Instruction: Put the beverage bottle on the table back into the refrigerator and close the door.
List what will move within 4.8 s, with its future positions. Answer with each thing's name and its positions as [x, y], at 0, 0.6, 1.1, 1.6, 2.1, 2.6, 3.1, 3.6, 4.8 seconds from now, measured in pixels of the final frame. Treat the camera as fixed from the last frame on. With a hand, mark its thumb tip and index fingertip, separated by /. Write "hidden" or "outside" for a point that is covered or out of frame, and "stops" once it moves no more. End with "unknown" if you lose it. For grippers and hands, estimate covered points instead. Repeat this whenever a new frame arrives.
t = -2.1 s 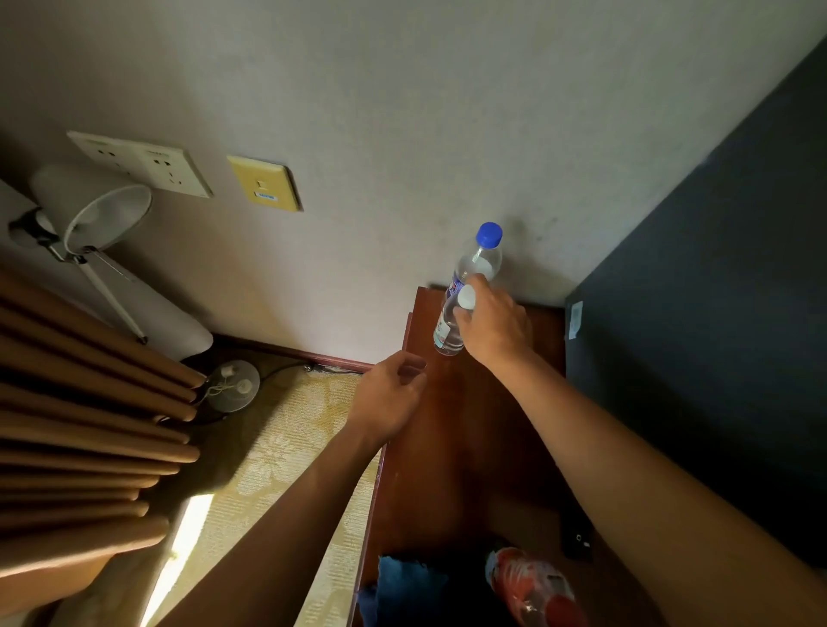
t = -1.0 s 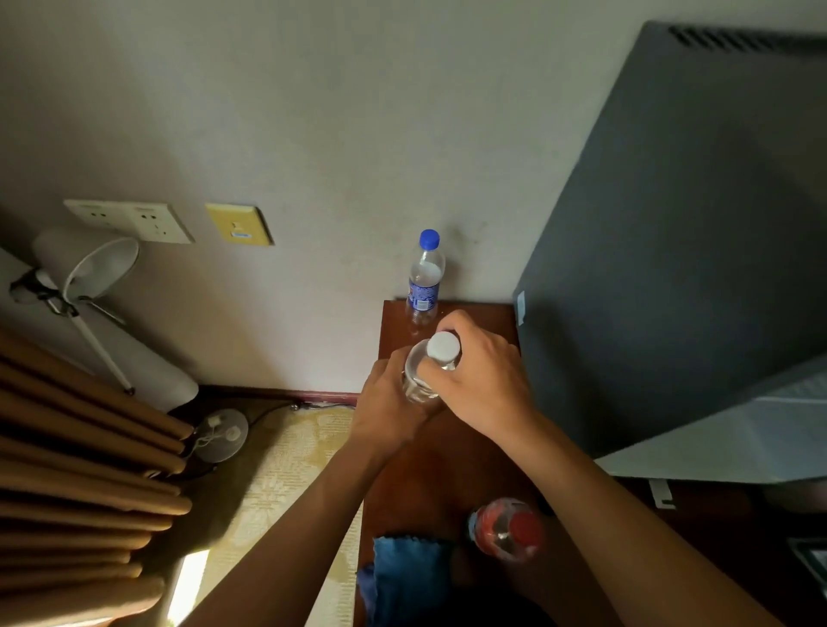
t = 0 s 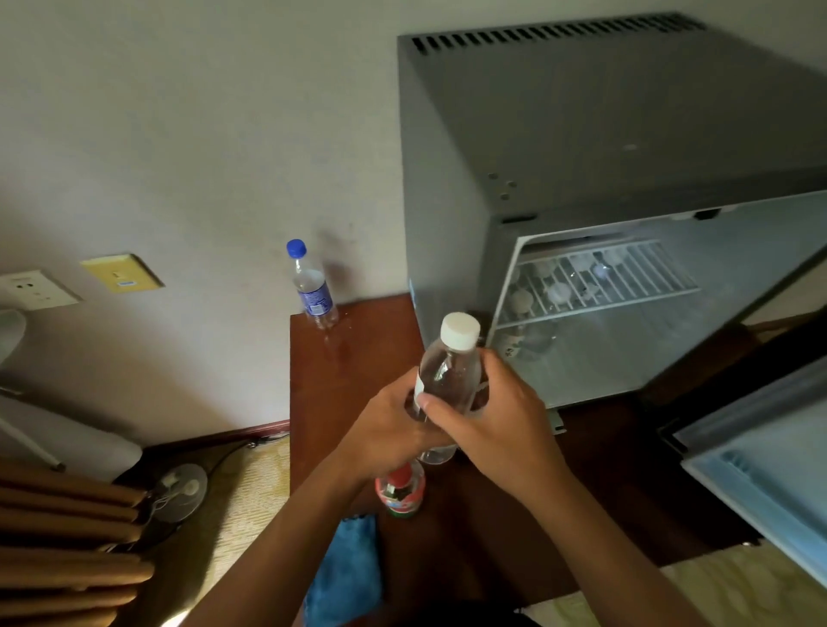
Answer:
clear water bottle with white cap: [447, 384] [566, 394] [611, 364] [606, 349] [589, 325] [578, 313] stops
orange-label bottle with red cap: [401, 489] [401, 489] [401, 489] [401, 489] [401, 489] [401, 489] [401, 489] hidden [435, 469]
left hand: [463, 430]/[458, 383] [571, 445]/[558, 395] [560, 407]/[550, 382] [559, 391]/[551, 370] [552, 386]/[547, 366] [549, 378]/[546, 362] [550, 401]/[548, 384] [475, 422]/[480, 406] [441, 510]/[423, 460]
right hand: [420, 401]/[448, 362] [544, 412]/[562, 367] [586, 373]/[611, 349] [588, 359]/[608, 333] [576, 336]/[591, 308] [566, 326]/[586, 295] [567, 368]/[566, 351] [485, 437]/[472, 427] [430, 451]/[427, 440]

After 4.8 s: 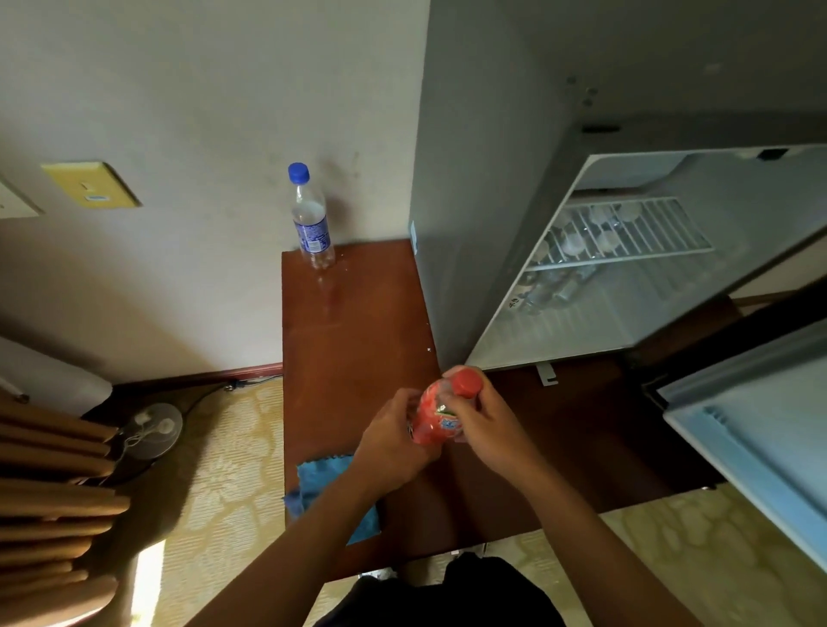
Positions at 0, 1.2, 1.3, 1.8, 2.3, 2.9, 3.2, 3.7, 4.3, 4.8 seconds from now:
orange-label bottle with red cap: [442, 408] [651, 328] [649, 327] [649, 305] [641, 284] [626, 259] stops
left hand: [445, 447]/[427, 400] [639, 377]/[610, 328] [636, 375]/[604, 326] [579, 351]/[589, 332] [569, 334]/[578, 315] [558, 330]/[555, 300] [558, 335]/[561, 309] [525, 381]/[533, 368] [390, 385]/[395, 372] [322, 320]/[325, 302]
right hand: [440, 390]/[439, 379] [612, 355]/[617, 325] [603, 347]/[621, 325] [606, 319]/[634, 308] [598, 303]/[626, 292] [589, 283]/[613, 275] [597, 296]/[609, 295] [576, 346]/[559, 357] [431, 395]/[420, 390] [364, 296]/[352, 291]

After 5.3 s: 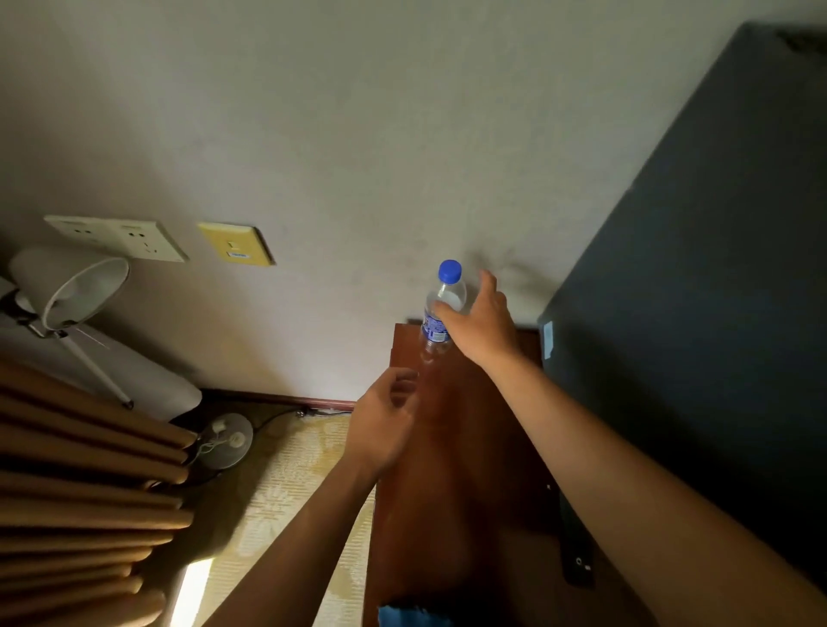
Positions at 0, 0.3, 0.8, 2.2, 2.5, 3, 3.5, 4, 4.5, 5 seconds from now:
Pepsi bottle with blue cap: [442, 310] [436, 311] [455, 395] [819, 617] outside outside outside outside outside outside
left hand: [414, 392]/[418, 373] [411, 383]/[415, 368] [433, 429]/[432, 410] outside outside outside outside outside outside outside
right hand: [435, 299]/[479, 270] [423, 276]/[435, 275] [448, 367]/[454, 363] outside outside outside outside outside outside outside

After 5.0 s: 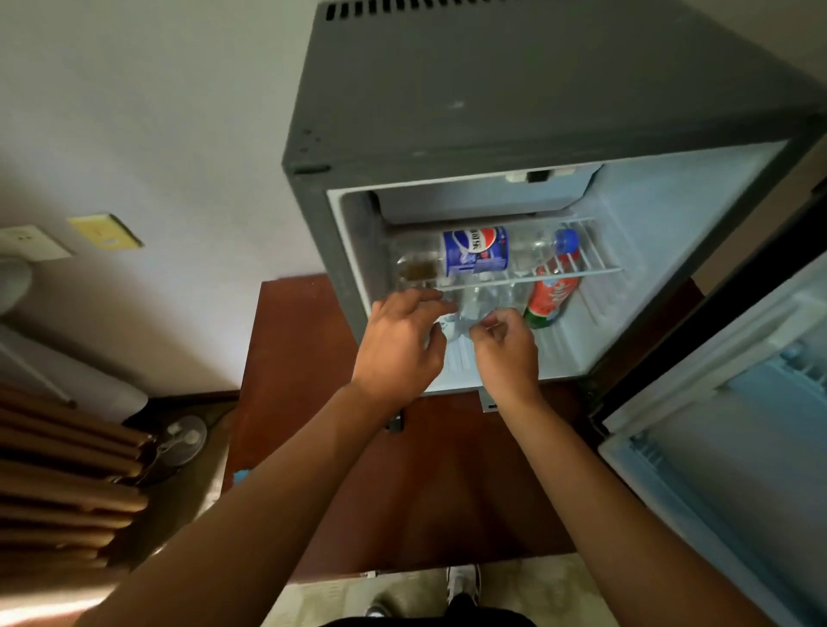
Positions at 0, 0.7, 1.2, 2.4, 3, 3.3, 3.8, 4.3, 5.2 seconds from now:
blue cleaning cloth: [240, 477] [239, 512] [244, 508] [265, 482] [237, 513] [246, 531] stops
mini fridge door: [737, 433] [737, 433] [737, 433] [737, 433] [737, 433] [737, 433] [737, 433] outside outside
left hand: [432, 329]/[450, 310] [253, 482]/[259, 459] [244, 537]/[241, 498] [279, 539]/[287, 492] [248, 558]/[256, 517] [322, 493]/[328, 471] [696, 465]/[709, 435] outside unknown
right hand: [472, 329]/[476, 325] [312, 471]/[314, 465] [279, 505]/[298, 487] [293, 514]/[297, 479] [289, 539]/[289, 505] [363, 483]/[364, 487] [783, 468]/[766, 464] unknown

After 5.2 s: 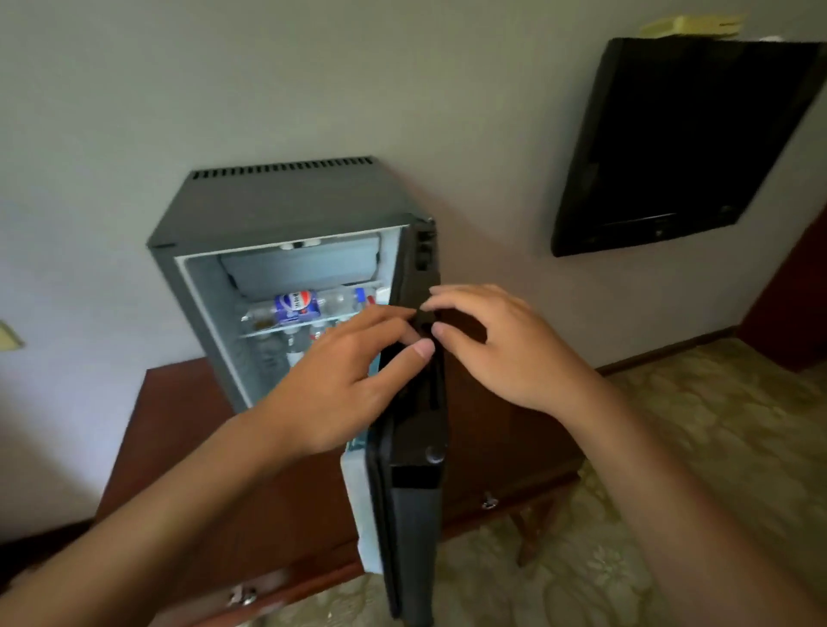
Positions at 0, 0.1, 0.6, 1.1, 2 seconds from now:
mini fridge door: [403, 420] [383, 423] [357, 377] [364, 354] [365, 346]
left hand: [427, 344]/[427, 358] [383, 363]/[381, 369] [222, 344]/[221, 313] [207, 282]/[204, 273] [198, 262]/[204, 263]
right hand: [433, 322]/[417, 301] [386, 329]/[373, 309] [269, 310]/[276, 288] [247, 277]/[260, 258] [246, 268]/[251, 251]

